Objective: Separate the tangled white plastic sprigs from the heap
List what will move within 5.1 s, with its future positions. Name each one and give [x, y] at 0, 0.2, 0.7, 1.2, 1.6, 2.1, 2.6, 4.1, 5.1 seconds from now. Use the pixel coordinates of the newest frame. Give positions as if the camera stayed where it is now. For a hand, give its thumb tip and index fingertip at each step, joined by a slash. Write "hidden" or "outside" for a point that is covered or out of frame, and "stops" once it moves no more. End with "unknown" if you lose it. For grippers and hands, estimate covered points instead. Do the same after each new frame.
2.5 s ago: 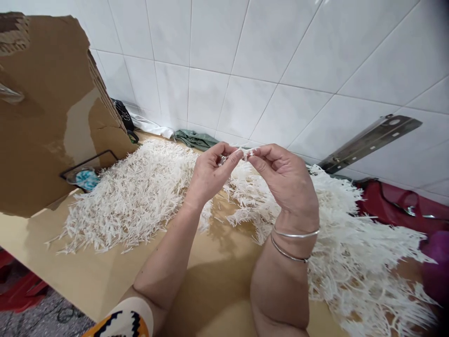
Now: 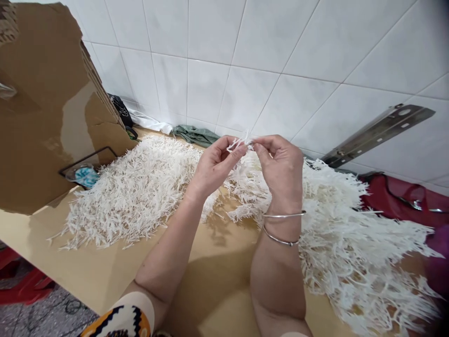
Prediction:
tangled bunch of white plastic sprigs: [243, 146] [237, 143] [236, 151] [260, 162] [227, 153] [235, 150] [249, 152] [246, 151] [246, 150]
left hand: [256, 146]/[245, 153] [248, 142]/[241, 148] [247, 142]/[239, 146] [274, 158]/[264, 160] [221, 130]/[236, 134] [236, 141]/[239, 137] [257, 153]/[243, 163] [256, 153]/[242, 154] [251, 148]/[242, 156]
right hand: [257, 145]/[254, 142] [250, 144]/[244, 137] [238, 145]/[243, 151] [247, 149]/[250, 153] [248, 142]/[242, 140] [246, 154]/[254, 143] [262, 148]/[264, 143] [261, 147]/[264, 147] [267, 141]/[259, 137]

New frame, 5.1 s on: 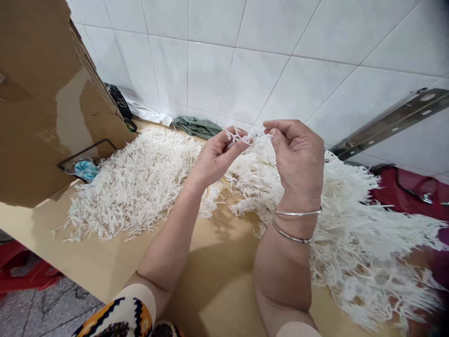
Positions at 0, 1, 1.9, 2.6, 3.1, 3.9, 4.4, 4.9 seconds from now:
tangled bunch of white plastic sprigs: [251, 139] [249, 141] [252, 141] [252, 143] [262, 148] [258, 145] [255, 145] [253, 136]
left hand: [257, 137]/[247, 146] [260, 142]/[246, 151] [262, 144]/[247, 152] [264, 147]/[246, 156] [267, 148]/[254, 157] [256, 139]/[246, 150] [264, 142]/[247, 156] [255, 137]/[246, 147]
right hand: [274, 130]/[265, 126] [255, 137]/[258, 139] [257, 141]/[257, 138] [260, 140]/[259, 139] unknown

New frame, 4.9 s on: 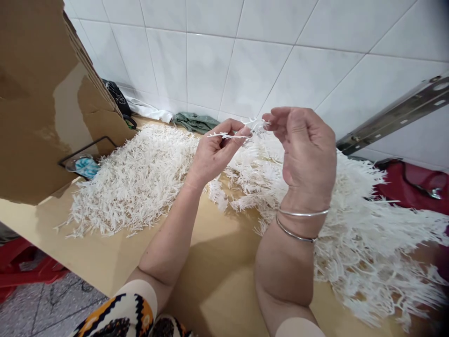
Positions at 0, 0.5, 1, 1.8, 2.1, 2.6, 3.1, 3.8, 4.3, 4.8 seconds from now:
tangled bunch of white plastic sprigs: [253, 129] [255, 133] [256, 128] [256, 129] [250, 127] [249, 131] [237, 124] [240, 130] [230, 123] [221, 131]
left hand: [254, 130]/[245, 141] [263, 137]/[248, 146] [269, 130]/[247, 144] [265, 132]/[248, 143] [258, 124]/[244, 139] [254, 124]/[245, 136] [242, 111]/[239, 125] [246, 121]/[240, 134] [228, 112]/[244, 112] [202, 103]/[230, 103]
right hand: [288, 112]/[272, 115] [263, 130]/[260, 127] [266, 124]/[261, 124] [265, 125]/[265, 131] [261, 129]/[260, 127] [254, 135]/[255, 139] [246, 135]/[243, 132] [244, 127]/[246, 141] [241, 136]/[239, 142] [230, 149]/[229, 146]

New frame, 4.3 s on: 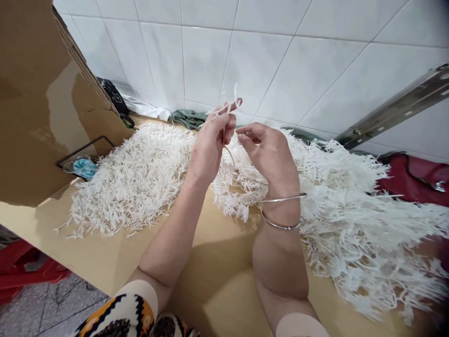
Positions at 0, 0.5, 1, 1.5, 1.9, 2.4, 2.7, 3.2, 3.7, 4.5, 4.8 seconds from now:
tangled bunch of white plastic sprigs: [229, 120] [220, 128] [250, 135] [242, 132] [241, 126] [238, 126] [239, 133] [244, 132] [249, 132] [252, 144] [263, 144]
left hand: [226, 108]/[242, 108] [199, 100]/[227, 99] [230, 116]/[229, 109] [264, 147]/[254, 129] [245, 125]/[251, 135] [239, 121]/[239, 134] [241, 114]/[231, 98] [245, 117]/[238, 110] [257, 134]/[251, 141] [264, 142]/[257, 150] [263, 148]/[258, 156]
right hand: [240, 134]/[238, 139] [229, 147]/[227, 144] [248, 132]/[250, 132] [246, 133]/[244, 136] [257, 125]/[256, 120] [257, 128]/[257, 122] [253, 128]/[257, 124] [262, 121]/[264, 117] [262, 122]/[268, 110] [261, 118]/[270, 120] [278, 117]/[286, 119]

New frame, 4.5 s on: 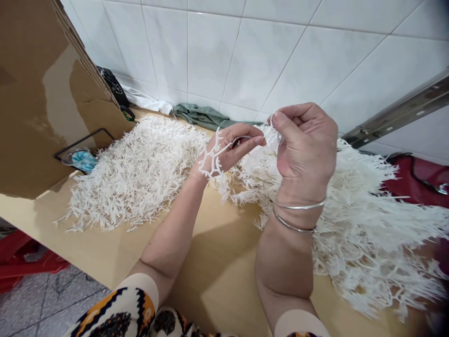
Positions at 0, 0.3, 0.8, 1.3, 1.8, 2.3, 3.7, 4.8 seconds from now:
tangled bunch of white plastic sprigs: [258, 139] [269, 140] [260, 137] [254, 157] [257, 167] [257, 172] [255, 158] [251, 160]
left hand: [272, 137]/[263, 146] [271, 143]/[264, 153] [268, 139]/[258, 146] [262, 142]/[252, 152] [261, 141]/[257, 149] [257, 148]/[259, 149] [265, 139]/[253, 146] [251, 142]/[244, 149]
right hand: [269, 112]/[278, 115] [286, 112]/[294, 114] [305, 100]/[281, 110] [260, 139]/[257, 125] [264, 125]/[264, 126] [283, 114]/[295, 103] [283, 111]/[273, 116] unknown

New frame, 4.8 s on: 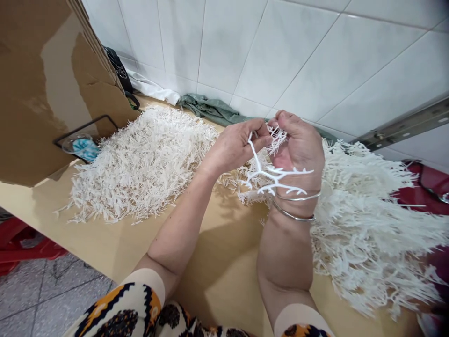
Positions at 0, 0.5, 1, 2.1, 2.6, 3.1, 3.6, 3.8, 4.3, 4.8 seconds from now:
tangled bunch of white plastic sprigs: [270, 159] [269, 151] [268, 147] [270, 152] [267, 136] [272, 158] [268, 133] [268, 134] [272, 151] [268, 135]
left hand: [272, 140]/[263, 146] [286, 139]/[264, 144] [284, 131]/[266, 142] [282, 137]/[267, 145] [274, 122]/[261, 134] [284, 134]/[266, 141] [276, 124]/[261, 134] [280, 124]/[262, 134] [287, 130]/[268, 140] [281, 125]/[263, 134]

